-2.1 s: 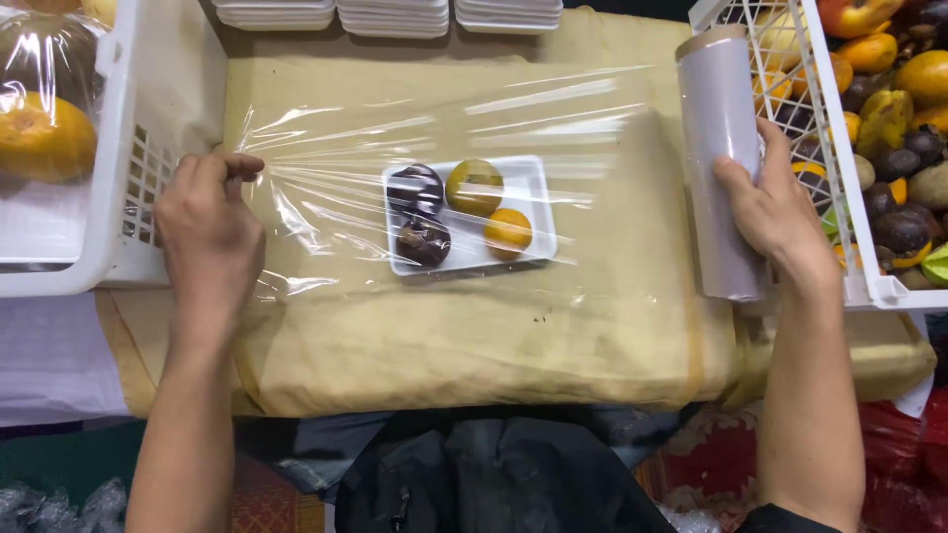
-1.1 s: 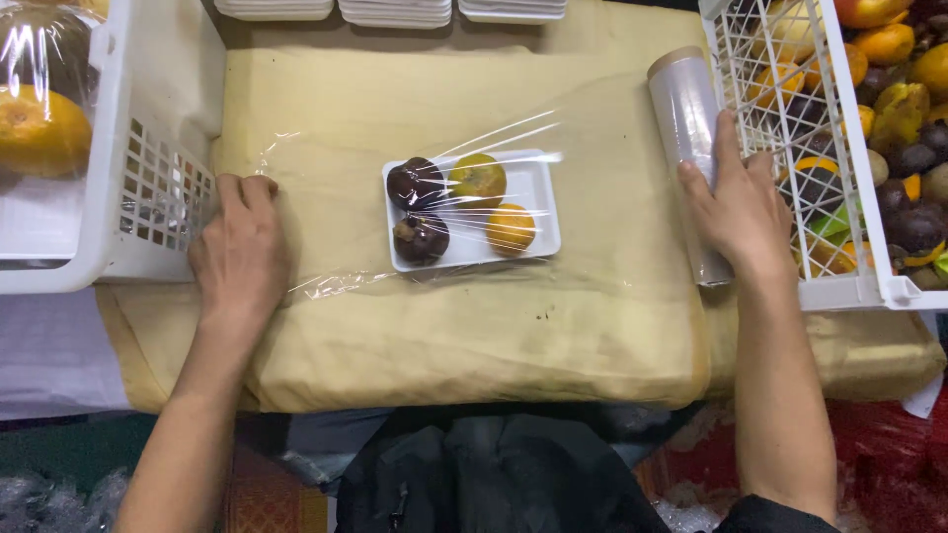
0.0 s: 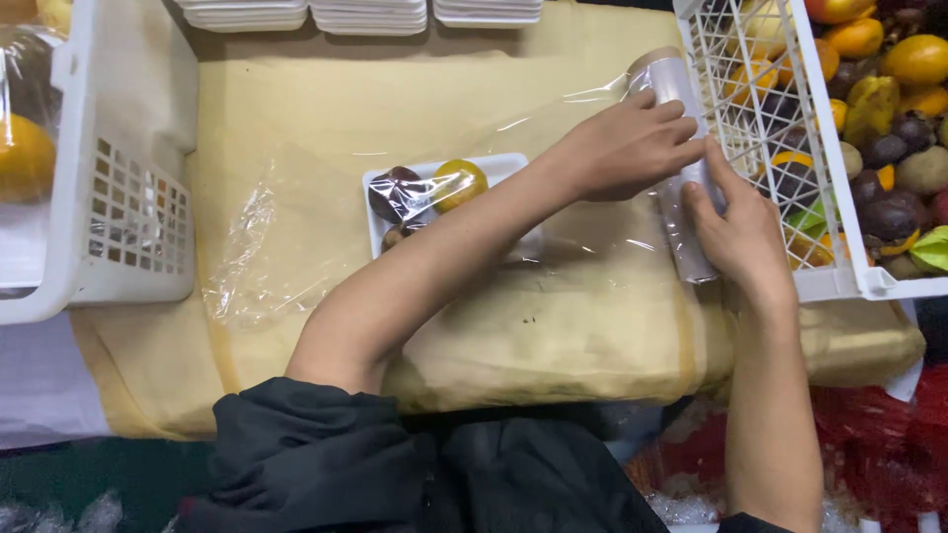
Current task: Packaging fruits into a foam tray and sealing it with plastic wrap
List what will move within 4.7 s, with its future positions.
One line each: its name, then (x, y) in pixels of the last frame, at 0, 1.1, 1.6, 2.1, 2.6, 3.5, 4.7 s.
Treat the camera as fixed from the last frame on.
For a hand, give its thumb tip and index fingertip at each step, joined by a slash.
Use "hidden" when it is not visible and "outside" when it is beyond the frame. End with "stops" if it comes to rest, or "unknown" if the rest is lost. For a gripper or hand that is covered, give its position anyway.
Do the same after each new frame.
roll of plastic wrap: (680, 166) (693, 154) (680, 141) stops
left hand: (666, 156)/(690, 149) (673, 213)/(671, 206) (656, 213)/(691, 211) (657, 222)/(664, 219) (656, 212)/(660, 208) (687, 164)/(696, 160) (676, 231)/(690, 226)
right hand: (694, 188)/(710, 137) (714, 182)/(728, 133) (705, 174)/(711, 130) (706, 173)/(712, 129) (729, 181)/(684, 213) (741, 202)/(707, 188) (713, 176)/(723, 137)

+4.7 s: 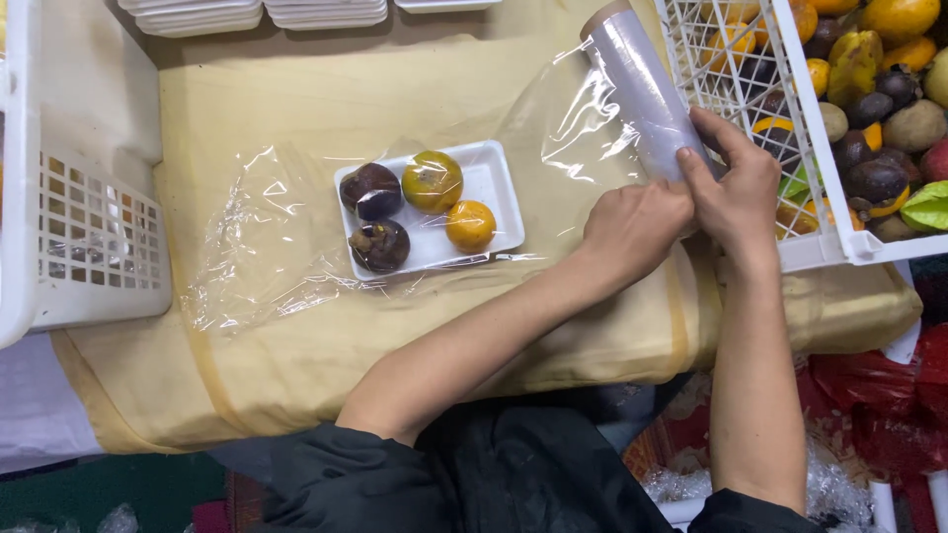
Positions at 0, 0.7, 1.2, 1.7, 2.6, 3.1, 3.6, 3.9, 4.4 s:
left hand: (655, 210)/(669, 204) (614, 248)/(615, 248) (665, 176)/(668, 163) (622, 135)/(623, 144) (621, 150)/(635, 167) (616, 155)/(643, 177) (595, 145)/(606, 150) (636, 116)/(645, 105) (650, 118)/(644, 127)
right hand: (687, 151)/(694, 111) (687, 152)/(683, 116) (681, 151)/(675, 116) (683, 150)/(676, 119) (690, 150)/(654, 175) (685, 151)/(664, 188) (696, 172)/(676, 175) (692, 155)/(676, 133) (695, 152)/(682, 130)

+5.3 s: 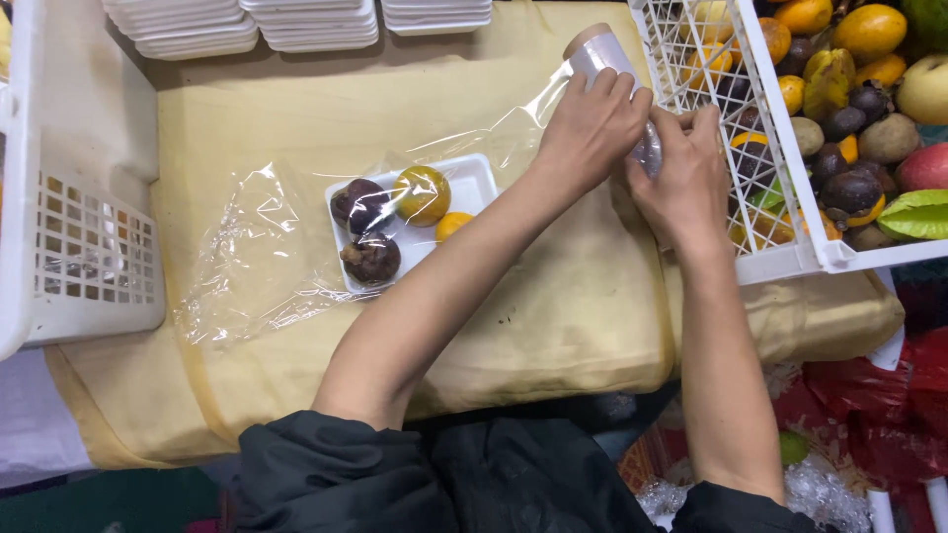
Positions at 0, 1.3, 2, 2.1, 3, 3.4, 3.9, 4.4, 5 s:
clear plastic wrap sheet: (401, 212) (396, 213) (382, 215) (380, 216) (385, 217) (384, 214) (382, 215) (373, 212) (388, 213)
left hand: (626, 106)/(629, 111) (617, 87)/(616, 95) (585, 94)/(597, 72) (603, 117)/(604, 57) (563, 43)/(575, 39) (517, 52)/(534, 33) (496, 41)/(514, 25) (480, 35)/(495, 11) (537, 7)/(536, 15)
right hand: (633, 160)/(648, 117) (630, 150)/(641, 105) (631, 153)/(643, 108) (630, 151)/(643, 106) (630, 152)/(645, 107) (628, 153)/(644, 106) (629, 154)/(646, 105) (634, 147)/(651, 103) (573, 131)/(582, 107)

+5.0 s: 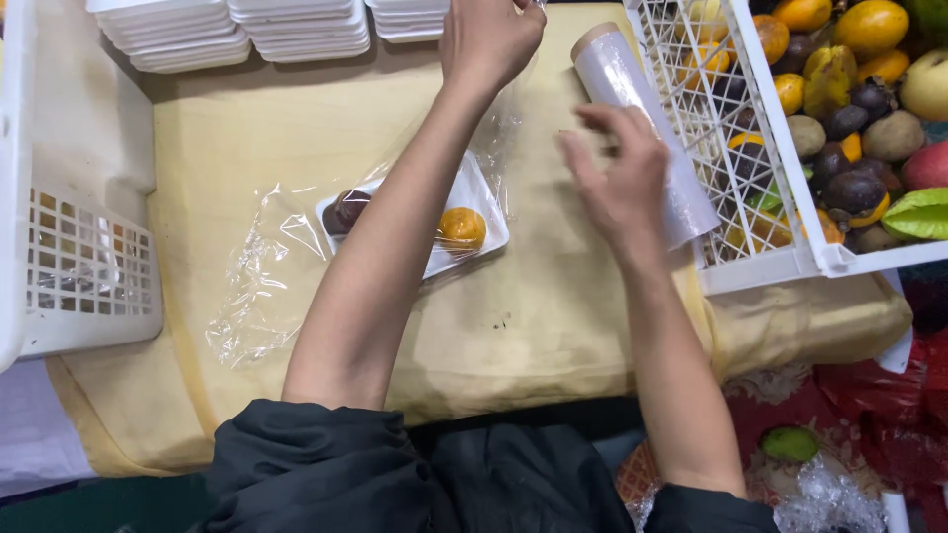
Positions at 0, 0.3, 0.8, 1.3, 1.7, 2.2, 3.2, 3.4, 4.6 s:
clear plastic wrap sheet: (382, 219) (408, 212) (411, 213) (422, 204) (435, 200) (433, 200) (430, 212) (434, 211) (405, 221)
left hand: (528, 11)/(528, 18) (547, 33)/(548, 6) (522, 89)/(515, 102) (509, 62)/(503, 67) (486, 46)/(483, 53) (493, 42)/(487, 49) unknown
right hand: (564, 136)/(573, 111) (521, 112)/(523, 110) (549, 130)/(550, 118) (600, 157)/(601, 156) (679, 168)/(682, 170) (579, 187)/(635, 152) (591, 207)/(623, 182) (583, 218)/(635, 184) (491, 203)/(483, 188)

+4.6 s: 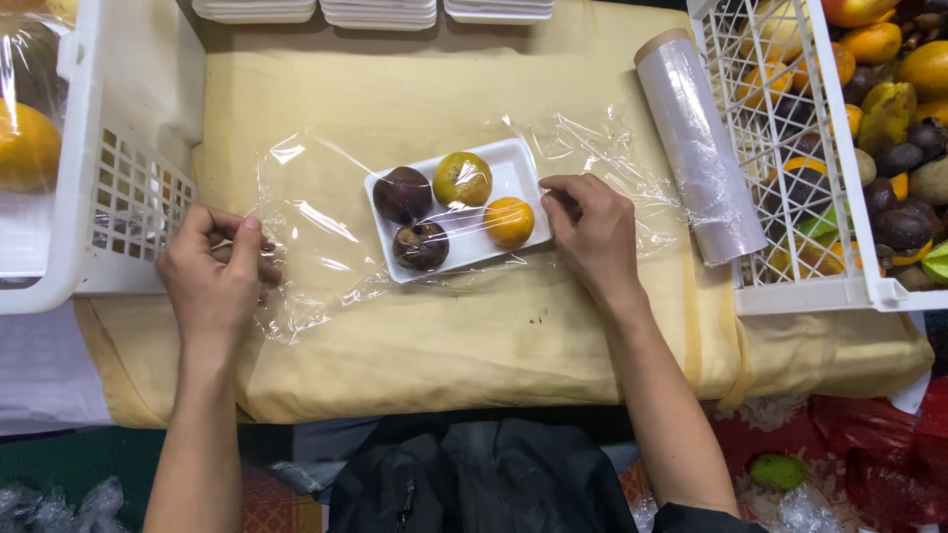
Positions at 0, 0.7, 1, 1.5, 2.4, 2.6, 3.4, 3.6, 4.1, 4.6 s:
white foam tray of fruit: (458, 210) (460, 211) (460, 208) (459, 209) (459, 213) (459, 213) (456, 210) (454, 213) (457, 201) (471, 160)
clear plastic wrap sheet: (458, 209) (457, 208) (457, 205) (456, 206) (459, 213) (459, 213) (459, 211) (459, 214) (461, 204) (471, 167)
left hand: (255, 220)/(248, 236) (232, 232)/(224, 226) (222, 209)/(237, 186) (236, 194)/(239, 196) (278, 214)/(227, 157) (413, 238)/(343, 168) (452, 251)/(359, 196) (455, 251)/(362, 188) (444, 239)/(350, 167) (388, 183)/(334, 125)
right hand: (550, 201)/(544, 185) (552, 201)/(544, 183) (553, 200)/(545, 182) (553, 201)/(543, 183) (562, 191)/(548, 173) (557, 175)/(549, 142) (491, 218)/(534, 158) (484, 229)/(533, 154) (507, 214)/(549, 135) (551, 184)/(597, 98)

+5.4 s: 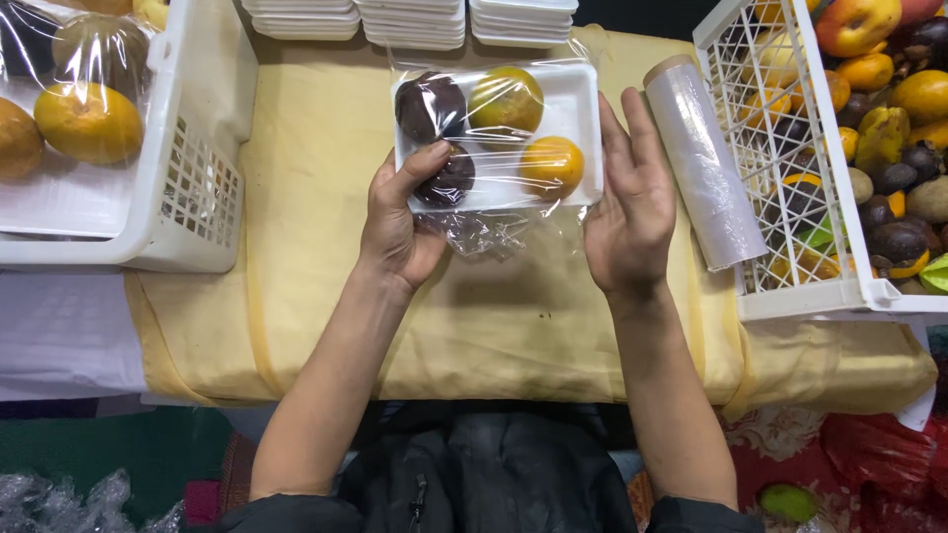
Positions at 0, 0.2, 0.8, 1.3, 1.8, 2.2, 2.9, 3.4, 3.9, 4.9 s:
white foam tray of fruit: (498, 136) (501, 134) (498, 135) (515, 130) (511, 145) (519, 148) (491, 150) (505, 163) (492, 184) (486, 216)
clear plastic wrap sheet: (498, 145) (501, 143) (498, 143) (515, 139) (511, 152) (519, 155) (491, 158) (505, 169) (492, 187) (486, 214)
left hand: (442, 151)/(431, 139) (448, 152)/(443, 133) (448, 147)/(430, 134) (466, 150)/(449, 135) (476, 161)/(421, 116) (482, 168)/(421, 81) (434, 152)/(401, 83) (456, 160)/(426, 100) (460, 182)/(423, 124) (471, 258)/(451, 166)
right hand: (616, 158)/(627, 96) (654, 153)/(621, 100) (656, 155)/(611, 105) (648, 155)/(589, 112) (629, 153)/(565, 119) (614, 159)/(551, 130) (571, 230)/(618, 188) (511, 238)/(514, 234) (496, 216)/(529, 215) (490, 244)/(540, 172)

